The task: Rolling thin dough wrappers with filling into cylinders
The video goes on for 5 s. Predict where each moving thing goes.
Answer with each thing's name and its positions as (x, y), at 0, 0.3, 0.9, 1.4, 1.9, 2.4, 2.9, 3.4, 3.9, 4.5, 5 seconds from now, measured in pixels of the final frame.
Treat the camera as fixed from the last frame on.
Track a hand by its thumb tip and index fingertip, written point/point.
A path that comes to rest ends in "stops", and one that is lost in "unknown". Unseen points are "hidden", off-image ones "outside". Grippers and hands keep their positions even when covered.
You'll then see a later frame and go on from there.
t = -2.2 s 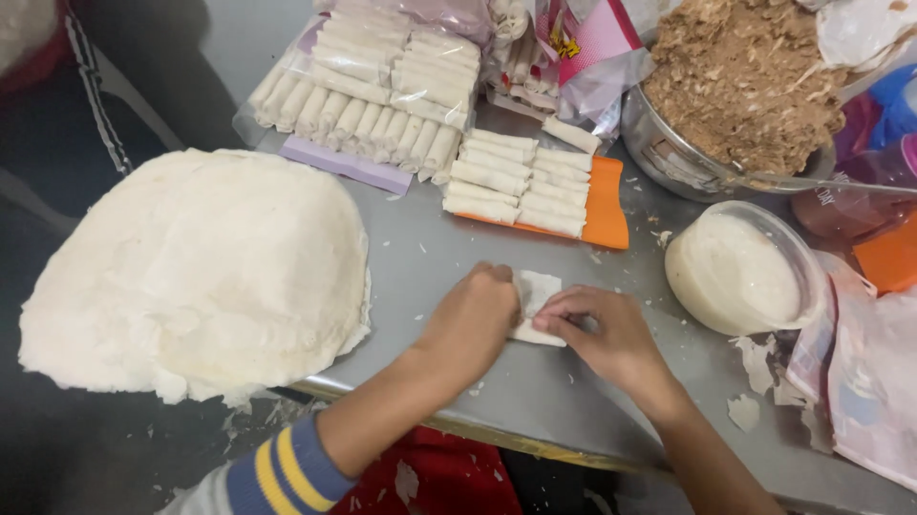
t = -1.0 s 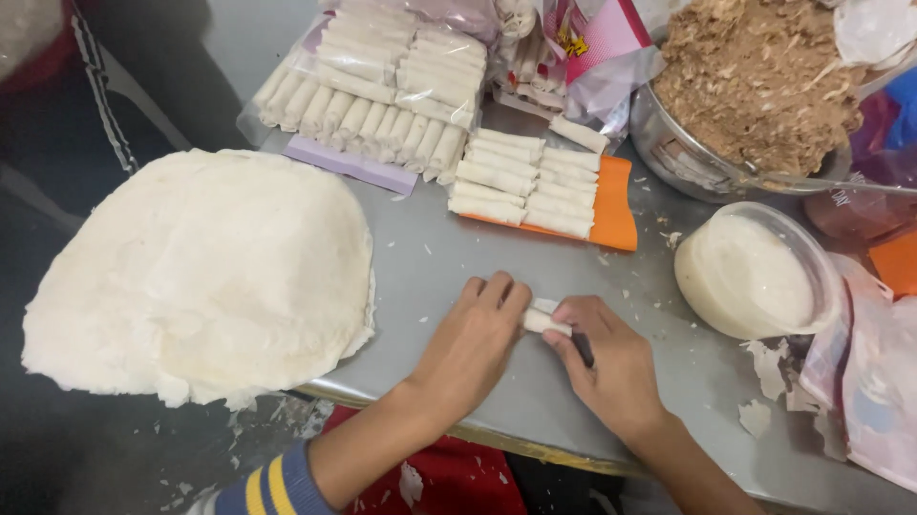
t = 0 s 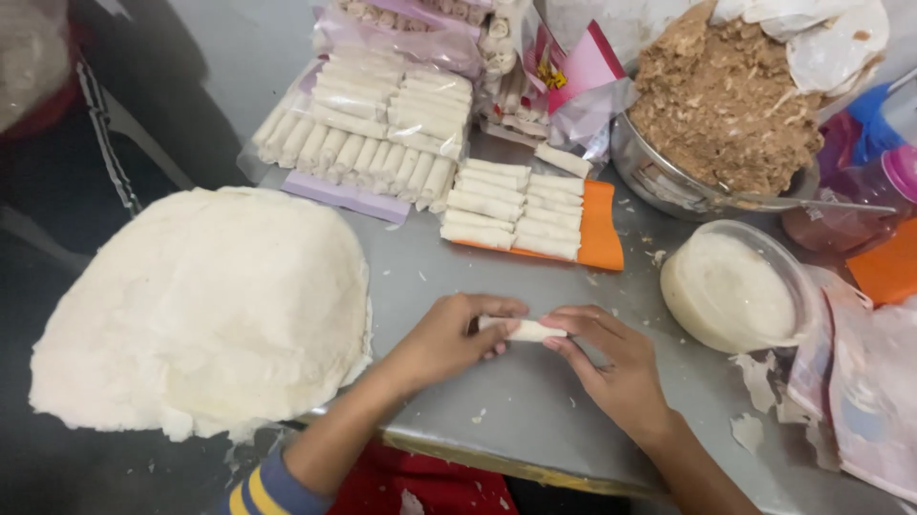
white spring roll: (524, 330) (519, 346) (523, 226) hidden hidden hidden hidden hidden hidden hidden hidden
thin dough wrapper for a spring roll: hidden hidden hidden hidden hidden (516, 397) (556, 367) (550, 365) (542, 398) (538, 399) (525, 430)
left hand: (515, 327)/(529, 316) (503, 364)/(511, 345) (455, 326)/(460, 287) (279, 370)/(293, 328) (233, 335)/(207, 296) (472, 379)/(520, 351) (574, 495)/(596, 472) (482, 459)/(485, 487) (501, 442)/(495, 436) (511, 442)/(494, 399) (497, 413)/(512, 401)
right hand: (548, 339)/(542, 326) (541, 337)/(544, 323) (502, 226)/(508, 208) (497, 230)/(499, 211) (533, 461)/(506, 428) (568, 446)/(584, 324) (722, 323)/(727, 290) (550, 456)/(532, 445) (508, 474)/(504, 443) (518, 448)/(522, 447) (527, 433)/(539, 425)

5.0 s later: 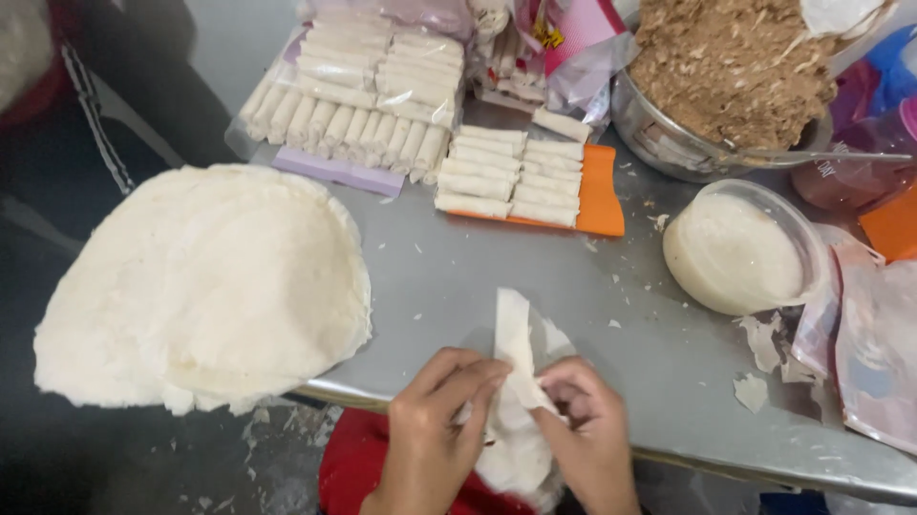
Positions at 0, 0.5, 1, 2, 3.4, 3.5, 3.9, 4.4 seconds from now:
thin dough wrapper for a spring roll: (521, 393) (530, 372) (531, 386) (535, 416) (552, 370) (551, 367) (621, 348) (545, 313)
left hand: (491, 377)/(507, 364) (522, 386)/(542, 368) (495, 368)/(519, 360) (491, 391)/(536, 362) (243, 263)/(194, 194) (336, 267)/(303, 202) (580, 334)/(577, 312) (516, 402)/(519, 344)
right hand: (526, 397)/(537, 389) (526, 383)/(524, 380) (529, 389)/(531, 380) (570, 378)/(552, 384) (541, 330)/(556, 287) (540, 326)/(554, 321) (655, 300)/(653, 253) (696, 323)/(667, 292)

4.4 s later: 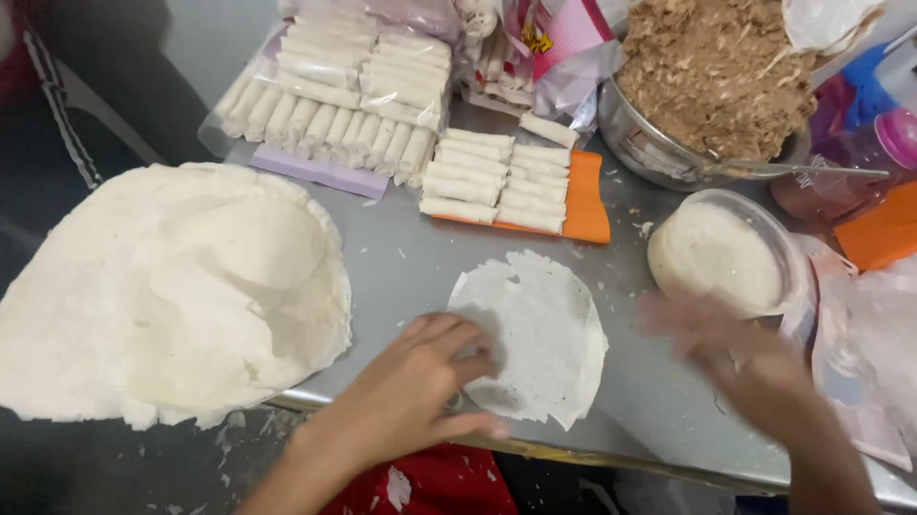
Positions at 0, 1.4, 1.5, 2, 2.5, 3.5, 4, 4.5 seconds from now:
thin dough wrapper for a spring roll: (530, 339) (494, 374) (495, 377) (507, 380) (505, 378) stops
metal fork: (800, 169) (800, 169) (800, 169) (824, 177) (807, 153) (564, 401) (559, 408) (547, 405)
left hand: (501, 433)/(504, 371) outside/(500, 509) outside/(496, 513) outside/(514, 513) outside/(564, 479) (510, 435)/(513, 383) (493, 442)/(479, 409) (498, 437)/(485, 399)
right hand: (680, 348)/(650, 316) (491, 413)/(448, 375) (505, 362)/(475, 326) (688, 199)/(704, 189) (868, 174)/(851, 165) (605, 390)/(603, 404) (589, 403)/(586, 405) (563, 393)/(563, 411)

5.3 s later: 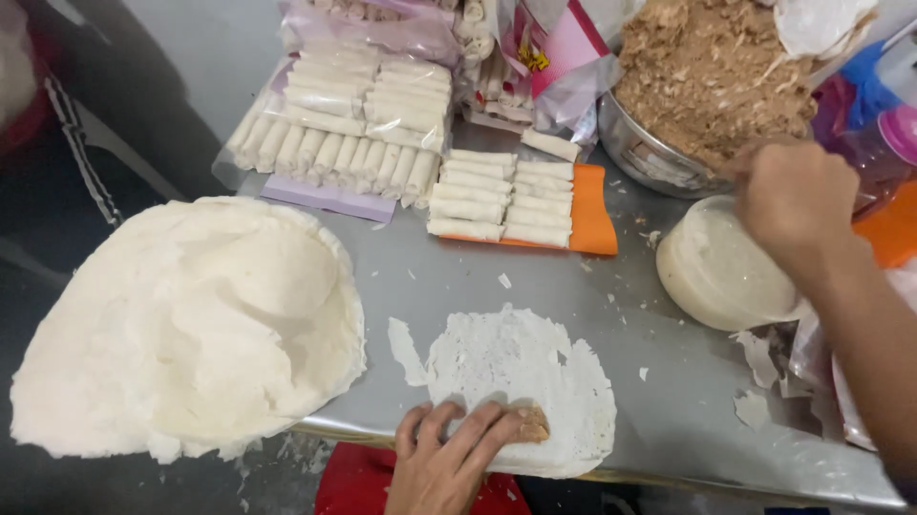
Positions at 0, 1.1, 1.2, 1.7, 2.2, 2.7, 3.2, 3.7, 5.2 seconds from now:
thin dough wrapper for a spring roll: (520, 389) (516, 347) (520, 370) (509, 369) (515, 368) (516, 373) (514, 381) (518, 379) (519, 350)
metal fork: (728, 172) (812, 190) stops
left hand: (513, 464)/(517, 411) (505, 393)/(514, 374) (495, 419)/(508, 402) (463, 404)/(478, 386) (481, 416)/(502, 392) (495, 434)/(542, 389) (457, 420)/(485, 381) (491, 398)/(510, 372) (493, 356)/(498, 353)
right hand: (746, 173)/(749, 182) (529, 391)/(511, 373) (529, 418)/(521, 402) (557, 409)/(543, 402) (534, 414)/(508, 384) (584, 377)/(564, 362) (550, 386)/(511, 352) (543, 372)/(536, 370) (525, 343)/(520, 347)

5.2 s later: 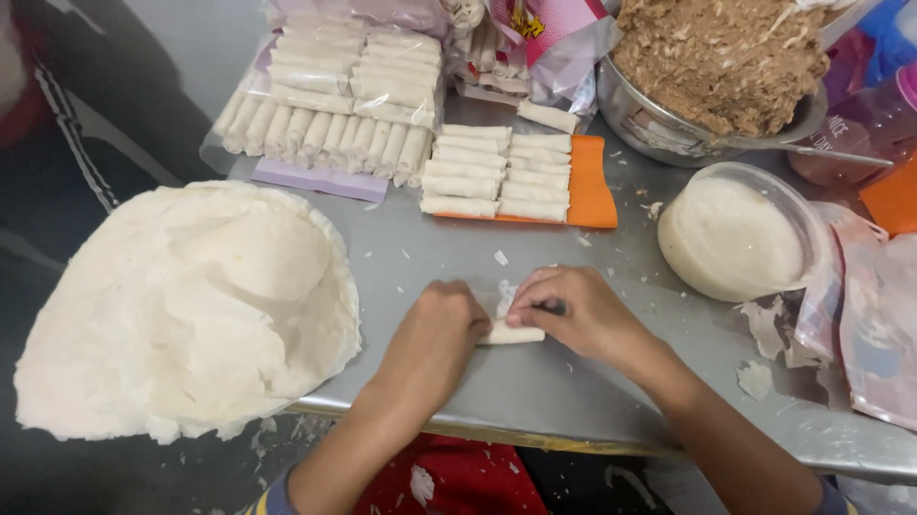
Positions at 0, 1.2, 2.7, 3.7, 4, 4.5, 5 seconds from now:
thin dough wrapper for a spring roll: (510, 329) (505, 288) (539, 355) (540, 328) (515, 297) (520, 198) (509, 184)
left hand: (484, 335)/(489, 333) (474, 290)/(488, 270) (547, 349)/(560, 327) (461, 203)/(494, 119) (462, 196)/(499, 125) (466, 185)/(495, 133) (433, 205)/(497, 138)
right hand: (516, 321)/(511, 326) (524, 282)/(517, 276) (795, 284)/(748, 269) (531, 348)/(513, 309) (503, 310)/(490, 293) (492, 220)/(493, 198) (484, 186)/(483, 175)

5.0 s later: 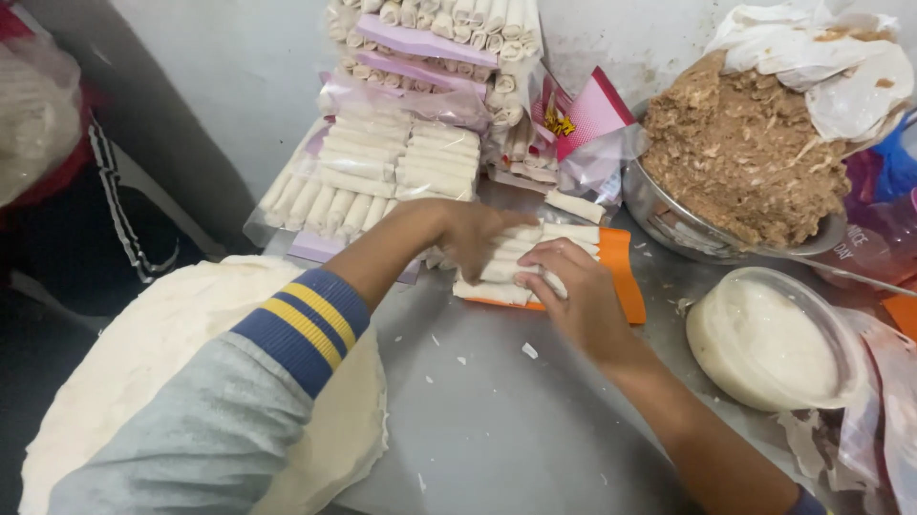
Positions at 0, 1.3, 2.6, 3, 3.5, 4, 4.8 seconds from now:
thin round dough wrapper: (268, 365) (268, 365) (268, 365) (268, 365) (268, 365) (268, 365) (222, 308)
left hand: (464, 290)/(530, 227) (540, 281)/(535, 229) (549, 227)/(546, 192) (537, 220)/(539, 208) (534, 230)/(541, 215) (550, 222)/(542, 214) (229, 393)/(248, 355)
right hand: (519, 278)/(519, 268) (617, 224)/(594, 215) (553, 233)/(554, 212) (554, 239)/(556, 222) (545, 238)/(544, 222) (569, 220)/(566, 208) outside

